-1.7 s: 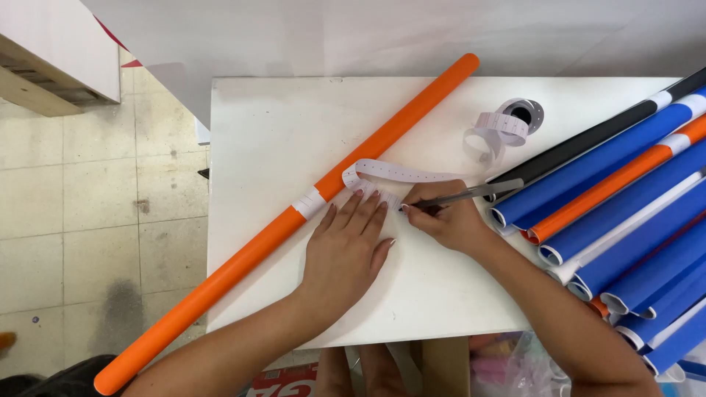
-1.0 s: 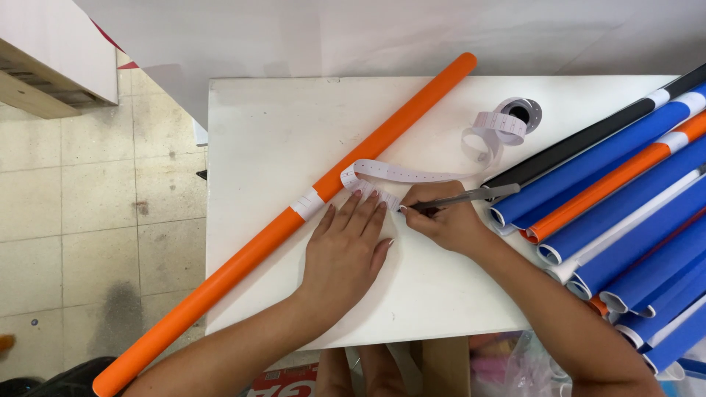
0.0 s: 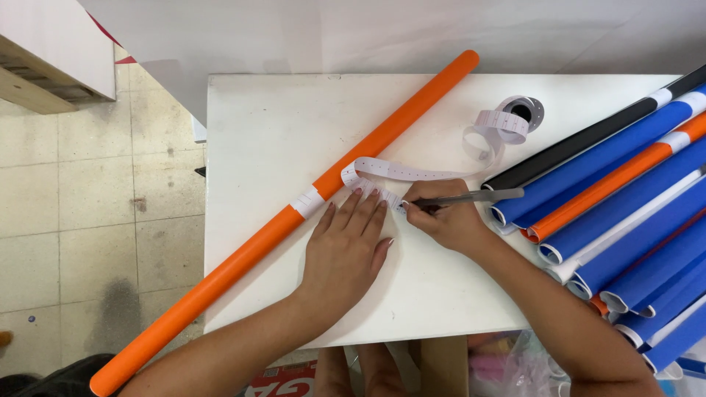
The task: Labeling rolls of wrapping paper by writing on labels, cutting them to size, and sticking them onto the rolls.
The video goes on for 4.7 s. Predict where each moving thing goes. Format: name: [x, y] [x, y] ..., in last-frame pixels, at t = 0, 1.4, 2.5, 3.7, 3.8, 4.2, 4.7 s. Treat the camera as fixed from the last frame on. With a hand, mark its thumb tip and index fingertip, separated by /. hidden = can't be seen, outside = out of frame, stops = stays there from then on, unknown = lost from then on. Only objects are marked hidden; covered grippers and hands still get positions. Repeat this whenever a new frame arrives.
gray pen: [463, 198] [462, 198] [514, 187] [464, 214] stops
left hand: [387, 240]/[382, 204] [388, 240]/[383, 204] [398, 250]/[406, 217] [401, 255]/[406, 226] stops
right hand: [406, 203]/[407, 213] [408, 200]/[408, 210] [435, 187]/[435, 191] [409, 223]/[405, 227] stops

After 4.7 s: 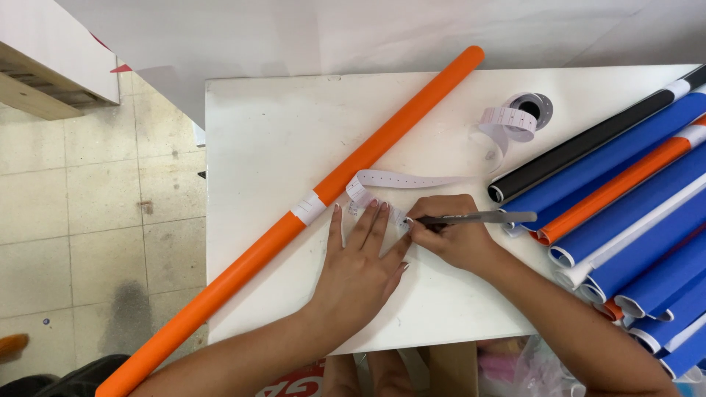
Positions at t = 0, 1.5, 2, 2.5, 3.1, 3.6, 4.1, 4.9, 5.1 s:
gray pen: [471, 218] [476, 217] [479, 215] [531, 227] [599, 168] [683, 245] [652, 235] stops
white label strip: [364, 179] [366, 179] [365, 179] [367, 180] [394, 181] [418, 180] [443, 159] [454, 154] [441, 147]
left hand: [405, 262]/[410, 232] [404, 263]/[410, 232] [404, 263]/[411, 232] [398, 251]/[406, 226] [408, 240]/[400, 236] [419, 239]/[414, 238] [448, 188]/[440, 189] [461, 194]/[457, 197] [459, 185]/[451, 198]
right hand: [410, 223]/[412, 230] [412, 220]/[412, 229] [413, 219]/[414, 228] [428, 203]/[425, 202] [452, 185]/[467, 194] [465, 214]/[474, 204] [477, 198]/[470, 187] [452, 216]/[486, 187] [451, 215]/[469, 181]

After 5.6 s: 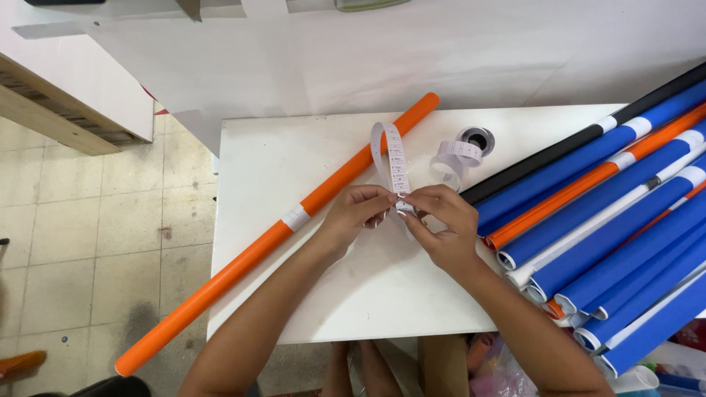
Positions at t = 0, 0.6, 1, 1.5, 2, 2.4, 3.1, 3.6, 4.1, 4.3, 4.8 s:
orange wrapping paper roll: [295, 218] [295, 218] [295, 218] [295, 218] [295, 218] [295, 218] [303, 224] [301, 236] outside outside outside
white label strip: [396, 163] [399, 164] [397, 160] [410, 164] [410, 166] [416, 169] [450, 185] stops
small white label: hidden hidden hidden hidden [403, 208] [401, 205] [405, 196] [390, 235] outside hidden hidden
left hand: [393, 196]/[396, 208] [395, 192]/[396, 204] [388, 188]/[393, 200] [396, 194]/[398, 206] [396, 197]/[397, 208] [397, 193]/[400, 204] [363, 195]/[359, 172] [302, 262]/[293, 233] outside outside unknown
right hand: [402, 210]/[402, 196] [410, 205]/[409, 208] [400, 210]/[401, 199] [406, 203]/[406, 200] [409, 205]/[405, 213] [406, 206]/[400, 209] [410, 204]/[407, 195] [396, 246]/[389, 238] outside unknown

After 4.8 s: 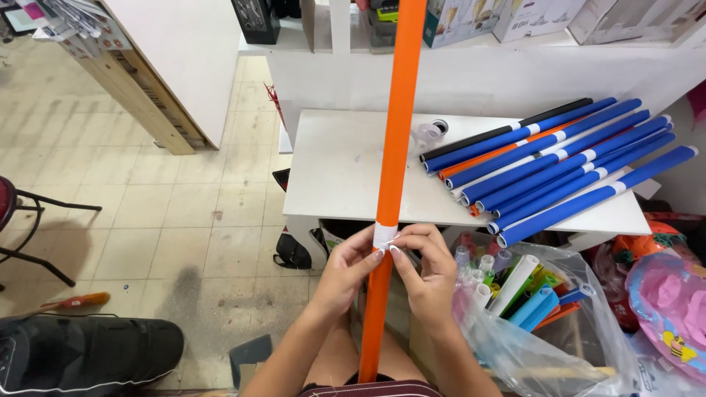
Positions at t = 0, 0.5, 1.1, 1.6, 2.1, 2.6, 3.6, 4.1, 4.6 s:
orange wrapping paper roll: [385, 236] [377, 239] [372, 243] [366, 251] [369, 253] [365, 250] [513, 229] [553, 174] [557, 131]
small white label: [388, 244] [382, 244] [375, 244] [368, 255] [369, 256] [362, 251] [532, 221] [573, 157] hidden
left hand: [382, 252]/[386, 219] [386, 257]/[376, 224] [376, 260]/[366, 228] [361, 255]/[364, 239] [355, 251]/[367, 242] [356, 248]/[359, 236] [533, 234]/[529, 196] [573, 161]/[577, 134] [565, 110]/[573, 98]
right hand: [393, 247]/[390, 243] [388, 248]/[386, 246] [378, 247]/[380, 243] [372, 258]/[392, 229] [374, 257]/[382, 232] [362, 252]/[373, 229] [529, 226]/[549, 205] [567, 167]/[600, 156] [566, 117]/[589, 117]

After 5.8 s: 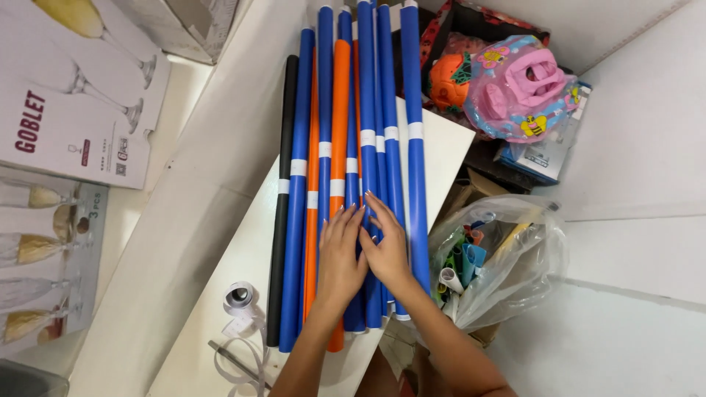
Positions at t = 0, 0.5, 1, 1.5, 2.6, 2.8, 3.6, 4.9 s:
green wrapping paper roll: hidden hidden hidden [493, 237] [535, 263] [577, 285] outside outside
left hand: [367, 247]/[364, 210] [489, 279]/[502, 253] [546, 295]/[549, 272] [488, 247]/[489, 231] [536, 268]/[537, 264] [603, 301]/[605, 294] outside outside
right hand: [361, 230]/[366, 195] [489, 267]/[506, 240] [561, 296]/[578, 277] [509, 252]/[514, 239] [520, 268]/[530, 246] [553, 285]/[555, 269] outside/[692, 396] outside

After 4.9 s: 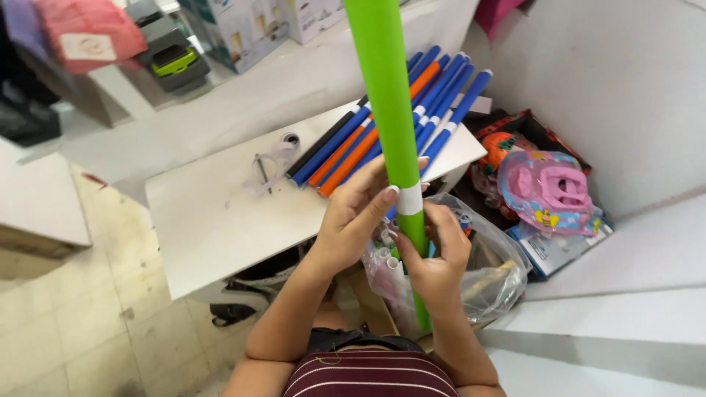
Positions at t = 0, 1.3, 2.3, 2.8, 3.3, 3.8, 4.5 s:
green wrapping paper roll: [407, 200] [109, 219] [183, 181] [231, 204] [233, 197] [215, 194] [214, 190]
left hand: [399, 189]/[409, 146] [68, 227]/[72, 180] [162, 172]/[172, 155] [225, 201]/[215, 184] [234, 203]/[224, 183] [217, 200]/[211, 184] [215, 199]/[213, 186]
right hand: [390, 228]/[417, 203] [133, 247]/[124, 228] [199, 209]/[201, 183] [240, 229]/[242, 205] [248, 226]/[247, 196] [227, 212]/[227, 193] [226, 201]/[216, 193]

